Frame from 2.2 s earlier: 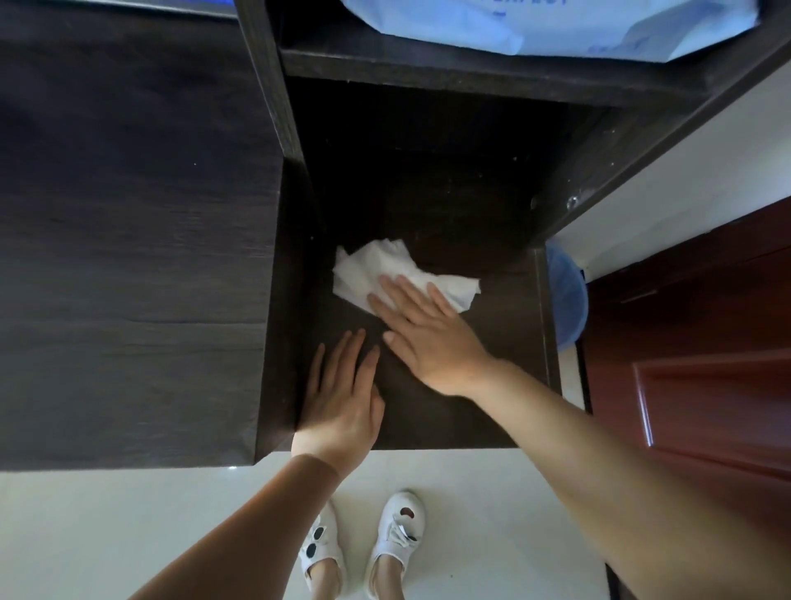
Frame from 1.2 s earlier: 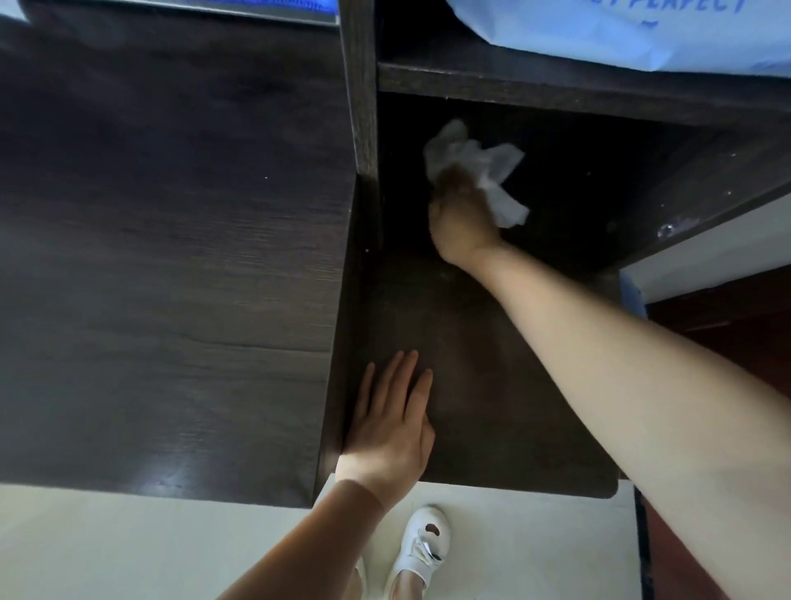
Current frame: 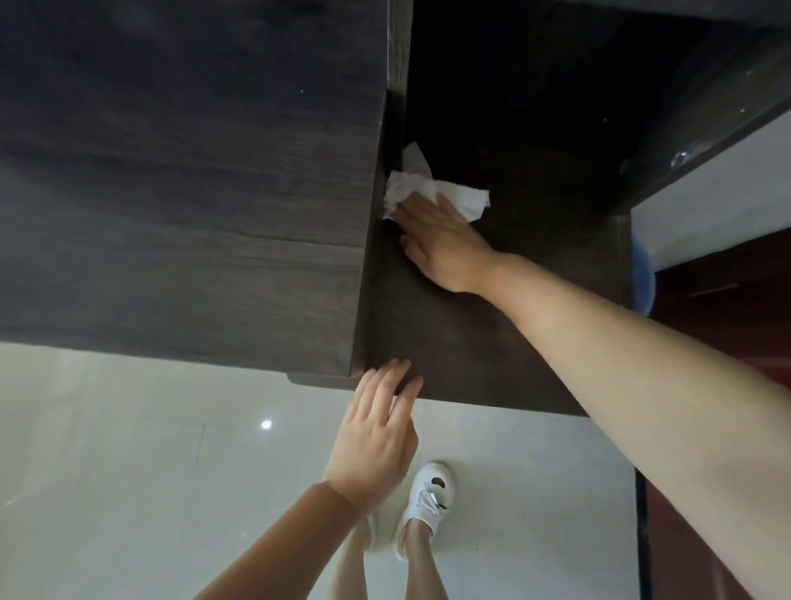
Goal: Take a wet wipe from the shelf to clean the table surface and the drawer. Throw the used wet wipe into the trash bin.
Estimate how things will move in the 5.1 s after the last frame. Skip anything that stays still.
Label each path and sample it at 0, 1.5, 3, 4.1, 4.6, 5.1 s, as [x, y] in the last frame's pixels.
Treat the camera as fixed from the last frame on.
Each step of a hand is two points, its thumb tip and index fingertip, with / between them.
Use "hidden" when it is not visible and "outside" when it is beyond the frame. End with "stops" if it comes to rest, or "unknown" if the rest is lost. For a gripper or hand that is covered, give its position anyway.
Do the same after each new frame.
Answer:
white wet wipe: [429, 192] [388, 373] [547, 151] [594, 335] [499, 342] outside
left hand: [404, 419]/[417, 378] [284, 415]/[284, 361] [437, 332]/[427, 298] [437, 331]/[427, 295] [431, 329]/[432, 294] [760, 376]/[749, 328]
right hand: [403, 233]/[394, 200] [363, 421]/[357, 389] [508, 172]/[530, 138] [572, 376]/[584, 346] [495, 400]/[485, 365] outside

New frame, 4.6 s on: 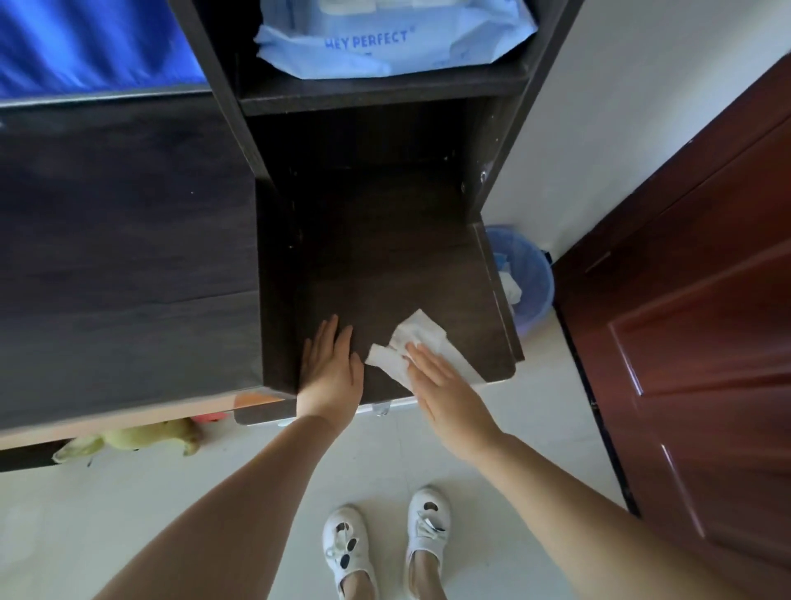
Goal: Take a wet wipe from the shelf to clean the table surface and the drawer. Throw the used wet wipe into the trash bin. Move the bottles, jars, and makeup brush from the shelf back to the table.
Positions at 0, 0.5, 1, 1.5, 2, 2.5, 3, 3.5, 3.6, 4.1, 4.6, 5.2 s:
white wet wipe: [420, 348] [630, 349] outside [627, 257] [502, 274] [492, 290] [492, 290] [492, 290] [492, 290] hidden hidden hidden
left hand: [350, 348]/[346, 321] [509, 300]/[509, 275] [689, 292]/[666, 289] [581, 287]/[566, 276] [513, 346]/[503, 323] [520, 317]/[509, 305] [603, 224]/[575, 196] [557, 195]/[498, 129] [542, 153]/[453, 63] unknown
right hand: [418, 392]/[404, 366] [730, 341]/[689, 339] outside [681, 244]/[648, 232] [520, 277]/[509, 269] [539, 255]/[531, 243] [649, 177]/[626, 154] [656, 142]/[613, 87] [647, 111]/[600, 40] unknown

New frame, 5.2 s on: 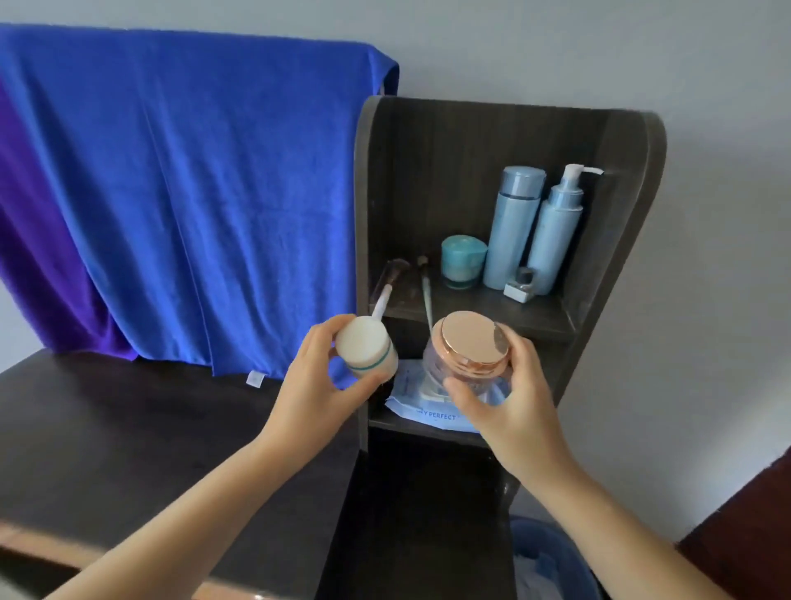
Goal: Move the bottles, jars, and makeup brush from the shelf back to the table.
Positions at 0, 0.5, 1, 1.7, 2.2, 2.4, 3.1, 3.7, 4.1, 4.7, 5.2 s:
small white jar with teal band: [366, 348] [269, 396] [292, 400] stops
clear jar with rose-gold lid: [467, 353] [314, 409] [333, 409] stops
teal jar: [462, 261] [462, 261] [462, 261] [462, 261] [469, 251] [463, 247] [272, 412] [277, 416] [277, 419] [276, 424] [276, 428]
small square bottle with black cap: [522, 285] [522, 285] [522, 285] [522, 285] [522, 283] [528, 274] [319, 436] [320, 444] stops
white-handled makeup brush: [387, 289] [387, 289] [387, 289] [387, 289] [387, 289] [387, 289] [387, 289] [387, 289] [387, 289] [419, 266] [283, 325]
green-handled makeup brush: [426, 294] [426, 294] [426, 294] [426, 294] [426, 294] [426, 294] [426, 294] [426, 294] [426, 294] [455, 290] [341, 343]
left hand: [388, 372]/[365, 322] [281, 403]/[273, 382] [297, 411]/[291, 377] [444, 279]/[448, 248] [485, 266]/[455, 236] [482, 259]/[451, 221] [276, 426]/[267, 392] [285, 409]/[280, 372] [386, 266]/[391, 267] [398, 279]/[398, 279] [289, 319]/[288, 332]
right hand: [439, 387]/[480, 325] [291, 415]/[326, 401] [310, 420]/[354, 400] [497, 299]/[503, 274] [510, 287]/[531, 279] [509, 277]/[530, 267] [305, 441]/[322, 432] [309, 426]/[329, 406] [434, 278]/[426, 281] [446, 273]/[460, 291] [336, 331]/[347, 345]

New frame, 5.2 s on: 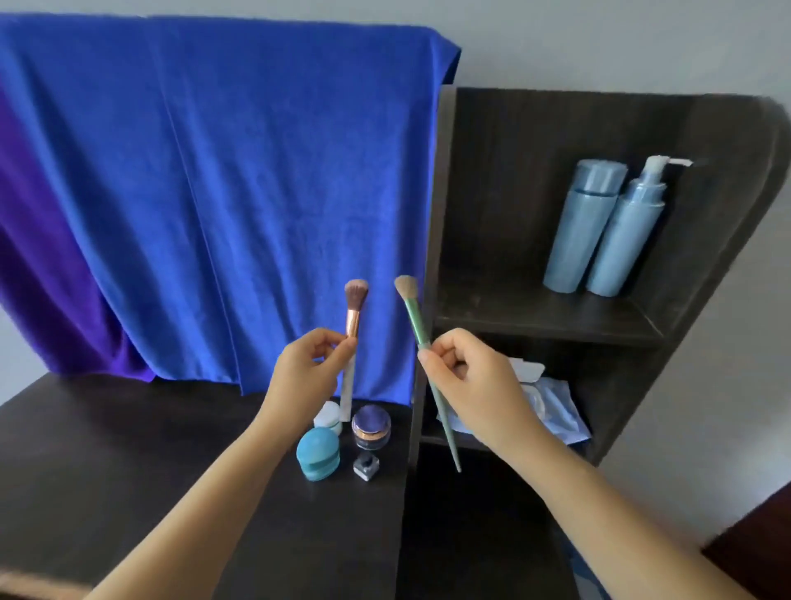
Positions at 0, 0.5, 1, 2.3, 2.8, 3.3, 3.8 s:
white-handled makeup brush: [351, 346] [235, 426] [248, 429] hidden [252, 433] stops
green-handled makeup brush: [429, 367] [259, 437] [270, 436] hidden [279, 429] [279, 429] hidden
light blue capped bottle: [581, 226] hidden hidden [574, 217] [541, 233] [249, 262] [174, 369]
light blue pump bottle: [628, 233] hidden hidden [618, 217] [619, 224] [327, 264] [202, 375]
left hand: [352, 339]/[353, 353] [239, 414]/[230, 427] [256, 410]/[247, 414] [594, 239]/[566, 214] [563, 263]/[536, 224] [246, 304]/[238, 261] [185, 395]/[179, 374]
right hand: [418, 353]/[430, 367] [257, 425]/[262, 435] [273, 412]/[290, 418] [600, 235]/[625, 225] [590, 241]/[621, 227] [320, 284]/[351, 274] [205, 397]/[220, 388]

